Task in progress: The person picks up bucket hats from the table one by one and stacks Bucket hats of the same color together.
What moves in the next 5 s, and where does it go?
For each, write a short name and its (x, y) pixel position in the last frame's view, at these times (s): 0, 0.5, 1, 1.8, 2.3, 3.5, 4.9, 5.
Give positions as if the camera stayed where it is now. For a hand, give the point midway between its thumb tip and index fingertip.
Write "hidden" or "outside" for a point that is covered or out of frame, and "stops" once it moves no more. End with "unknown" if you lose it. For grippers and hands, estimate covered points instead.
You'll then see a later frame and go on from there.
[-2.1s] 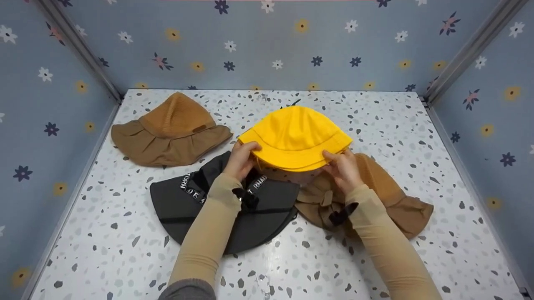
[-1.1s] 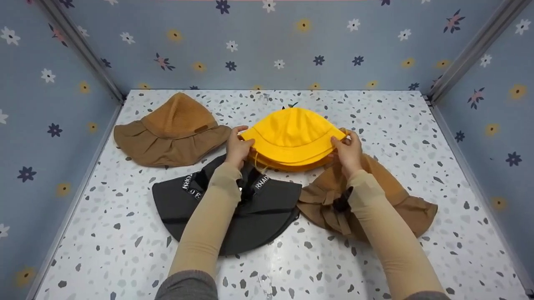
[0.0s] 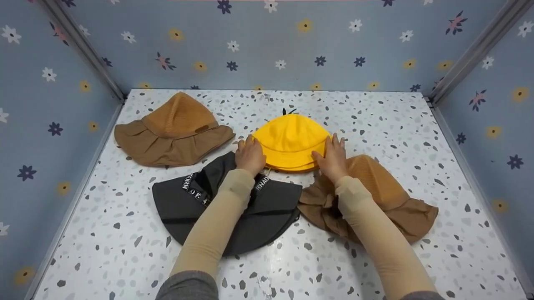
yellow bucket hat: (292, 141) (286, 151) stops
left hand: (255, 143) (255, 146) (255, 148) (255, 149) (230, 125) (148, 153) (156, 143) (157, 140)

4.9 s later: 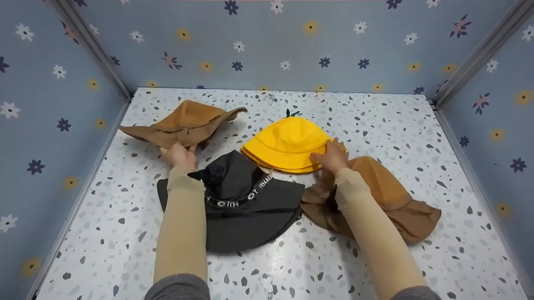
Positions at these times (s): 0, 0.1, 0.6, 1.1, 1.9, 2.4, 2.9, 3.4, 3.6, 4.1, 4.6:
brown bucket hat with ruffled brim: (185, 126) (187, 126) (202, 121) (230, 123) (245, 123) (253, 124) (255, 123) (255, 124) (257, 124) (262, 124) (263, 123)
left hand: (162, 140) (163, 137) (177, 120) (203, 116) (211, 115) (213, 115) (212, 113) (195, 114) (201, 113) (215, 119) (220, 122)
right hand: (314, 143) (310, 140) (280, 127) (268, 122) (266, 123) (270, 122) (271, 124) (278, 129) (282, 130) (291, 131) (292, 122)

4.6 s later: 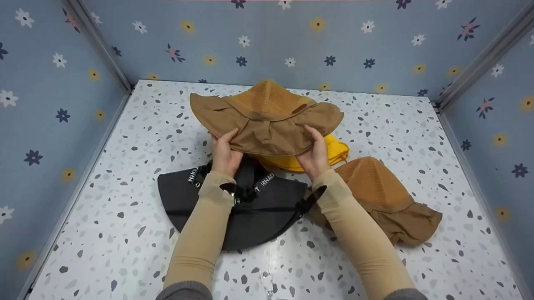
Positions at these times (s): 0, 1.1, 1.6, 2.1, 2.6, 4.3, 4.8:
brown bucket hat with ruffled brim: (267, 120) (277, 125) (283, 125) (292, 132) (316, 145) (382, 189) (377, 196)
left hand: (223, 118) (220, 112) (218, 112) (222, 110) (245, 117) (309, 159) (305, 166)
right hand: (297, 120) (313, 122) (325, 116) (340, 122) (363, 137) unknown

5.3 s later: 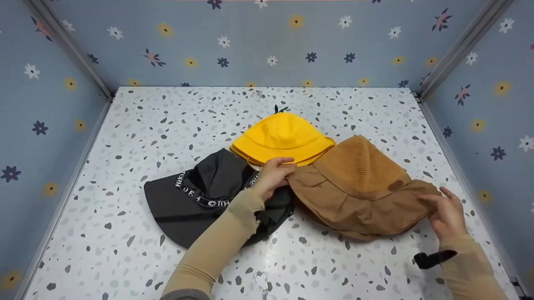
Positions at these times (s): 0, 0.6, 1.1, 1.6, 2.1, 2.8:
left hand: (290, 160) (313, 168) (327, 184) (325, 189) stops

